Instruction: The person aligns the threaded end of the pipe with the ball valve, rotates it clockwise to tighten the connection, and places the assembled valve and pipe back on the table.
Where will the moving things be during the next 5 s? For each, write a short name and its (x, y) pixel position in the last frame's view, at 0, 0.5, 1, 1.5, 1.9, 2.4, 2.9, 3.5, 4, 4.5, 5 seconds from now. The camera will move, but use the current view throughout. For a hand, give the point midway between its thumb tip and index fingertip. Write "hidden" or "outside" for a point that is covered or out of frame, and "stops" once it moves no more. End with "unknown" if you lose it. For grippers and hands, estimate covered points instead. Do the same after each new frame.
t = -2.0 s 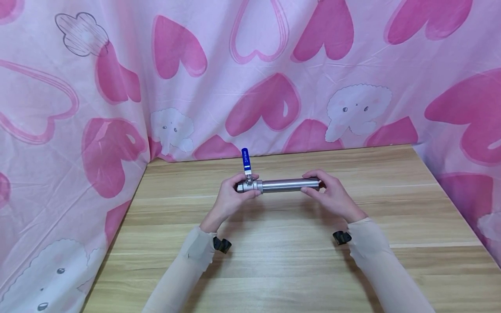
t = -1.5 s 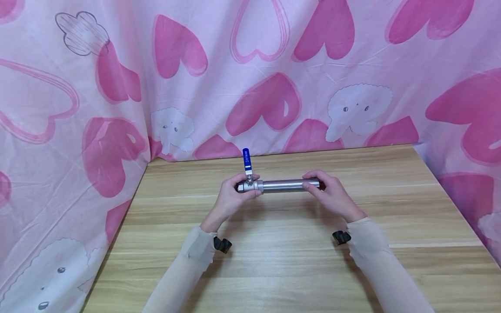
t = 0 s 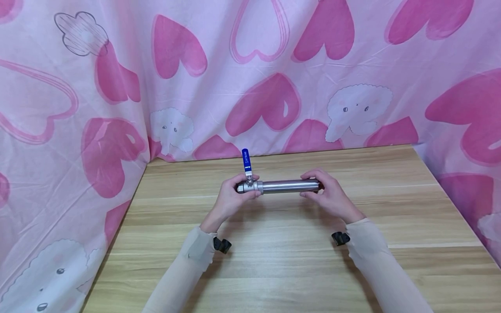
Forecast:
steel ball valve with blue handle: (250, 185) (250, 186) (250, 186) (250, 186) (250, 187) (250, 189) (250, 189) (255, 198) (255, 200) stops
threaded steel pipe: (290, 186) (290, 186) (291, 186) (292, 186) (291, 187) (291, 189) (291, 191) (289, 199) (287, 201) stops
left hand: (260, 186) (260, 186) (260, 186) (261, 187) (261, 187) (261, 188) (261, 190) (263, 199) (260, 203) (260, 208) (261, 209)
right hand: (303, 187) (303, 185) (303, 184) (303, 185) (301, 188) (301, 189) (299, 193) (294, 203) stops

